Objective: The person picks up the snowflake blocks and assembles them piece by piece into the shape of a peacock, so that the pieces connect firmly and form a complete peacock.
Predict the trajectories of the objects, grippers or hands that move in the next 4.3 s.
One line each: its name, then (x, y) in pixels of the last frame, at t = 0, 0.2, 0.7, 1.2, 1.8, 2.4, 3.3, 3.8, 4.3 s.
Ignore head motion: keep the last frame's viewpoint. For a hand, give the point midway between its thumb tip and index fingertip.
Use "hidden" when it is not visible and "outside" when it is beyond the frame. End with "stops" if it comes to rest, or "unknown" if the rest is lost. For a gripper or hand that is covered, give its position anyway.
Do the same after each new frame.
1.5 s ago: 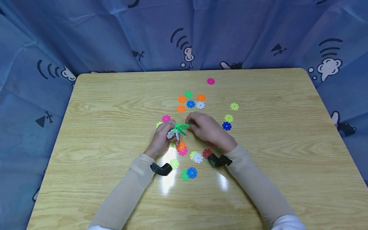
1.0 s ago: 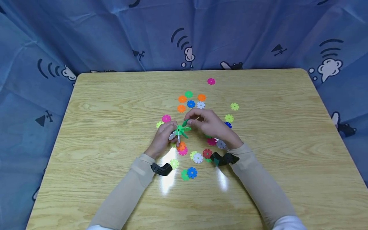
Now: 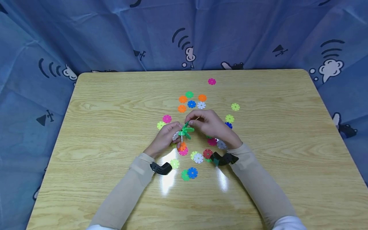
green and white snowflake block assembly: (182, 132) (182, 132) (182, 132) (181, 130) (171, 125) (168, 129) (163, 128) stops
dark green snowflake block: (186, 125) (186, 125) (184, 123) (182, 122) (165, 120) (159, 127) (153, 130) (154, 132) (156, 132)
orange snowflake block: (183, 147) (183, 147) (183, 147) (183, 147) (182, 146) (184, 135) (179, 130) stops
left hand: (189, 129) (188, 129) (188, 129) (185, 129) (177, 127) (174, 134) (171, 128) (174, 131) (175, 133)
right hand: (194, 122) (193, 122) (190, 120) (193, 117) (188, 144) (191, 132) (186, 129) stops

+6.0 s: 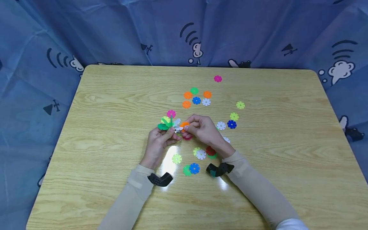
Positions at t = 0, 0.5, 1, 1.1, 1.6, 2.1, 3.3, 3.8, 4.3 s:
orange snowflake block: (185, 126) (184, 124) (181, 127) (179, 126) (176, 129) (176, 137) (179, 137) (181, 136) (184, 135)
pink snowflake block: (187, 137) (187, 137) (187, 137) (187, 137) (187, 137) (188, 134) (187, 123) stops
right hand: (191, 127) (190, 125) (188, 123) (191, 119) (191, 132) (192, 135) (193, 121) stops

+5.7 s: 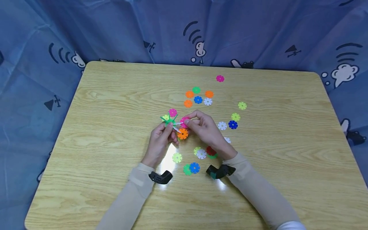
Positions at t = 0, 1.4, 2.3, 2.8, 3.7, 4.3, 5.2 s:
green and white snowflake block assembly: (171, 123) (164, 119) (169, 124) (171, 126) (174, 130) stops
orange snowflake block: (183, 134) (173, 130) (173, 140) (175, 142) (176, 146) stops
pink snowflake block: (185, 122) (175, 117) (181, 129) (183, 131) (185, 135) stops
lime yellow snowflake block: (179, 137) (179, 137) (189, 128) (189, 121) stops
left hand: (179, 127) (169, 123) (174, 126) (175, 128) (177, 132) stops
right hand: (192, 120) (185, 134) (193, 128) (196, 120) (192, 120) stops

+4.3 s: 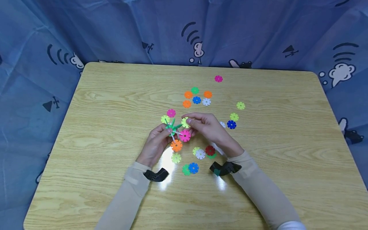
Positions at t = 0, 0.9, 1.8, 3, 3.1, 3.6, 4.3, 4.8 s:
dark green snowflake block: (167, 123) (168, 122) (169, 121) (169, 121) (169, 121) (169, 121) (172, 123) (176, 125)
pink snowflake block: (185, 135) (186, 135) (186, 135) (187, 136) (187, 136) (185, 136) (186, 142) (183, 146)
lime yellow snowflake block: (186, 122) (186, 123) (185, 124) (186, 125) (186, 124) (186, 123) (189, 129) (190, 134)
right hand: (191, 119) (191, 120) (190, 120) (190, 122) (190, 122) (190, 122) (189, 132) (189, 136)

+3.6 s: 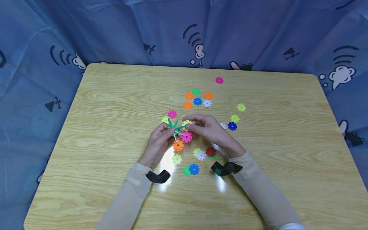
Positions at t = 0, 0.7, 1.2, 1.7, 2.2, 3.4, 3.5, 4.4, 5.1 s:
dark green snowflake block: (170, 122) (173, 124) (177, 125) (179, 128) (179, 128) (174, 122) stops
orange snowflake block: (178, 146) (177, 149) (172, 150) (168, 150) (172, 151) (169, 147) (170, 147) (170, 147) (174, 146)
pink snowflake block: (186, 137) (187, 143) (184, 147) (180, 149) (183, 149) (180, 143) (180, 143) (180, 143) (183, 140)
lime yellow snowflake block: (187, 124) (189, 130) (191, 134) (190, 137) (190, 138) hidden hidden (198, 136) (198, 136)
light green snowflake block: hidden hidden (215, 131) (215, 131) (215, 131) hidden hidden (212, 129) (192, 126)
right hand: (191, 123) (189, 133) (190, 137) (190, 141) (191, 139) (200, 124) (203, 123) (217, 129) (199, 125)

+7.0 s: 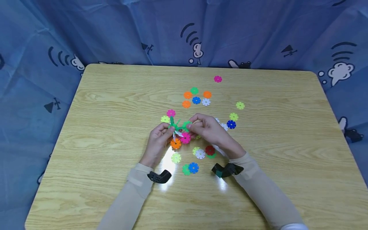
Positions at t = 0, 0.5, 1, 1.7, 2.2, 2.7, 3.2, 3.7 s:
dark green snowflake block: (172, 120) (170, 119) (170, 119) (171, 120) (175, 122) (179, 125) stops
pink snowflake block: (185, 138) (183, 137) (183, 137) (182, 139) (185, 144) (185, 147) stops
light green snowflake block: (187, 127) (186, 126) (185, 126) (186, 128) (190, 133) (192, 137) stops
white snowflake block: (217, 121) (217, 121) (217, 121) (214, 121) (212, 119) (205, 117) (193, 123) (192, 124)
right hand: (194, 125) (202, 119) (218, 118) (219, 121) (218, 118) (210, 116) (200, 122) (198, 122)

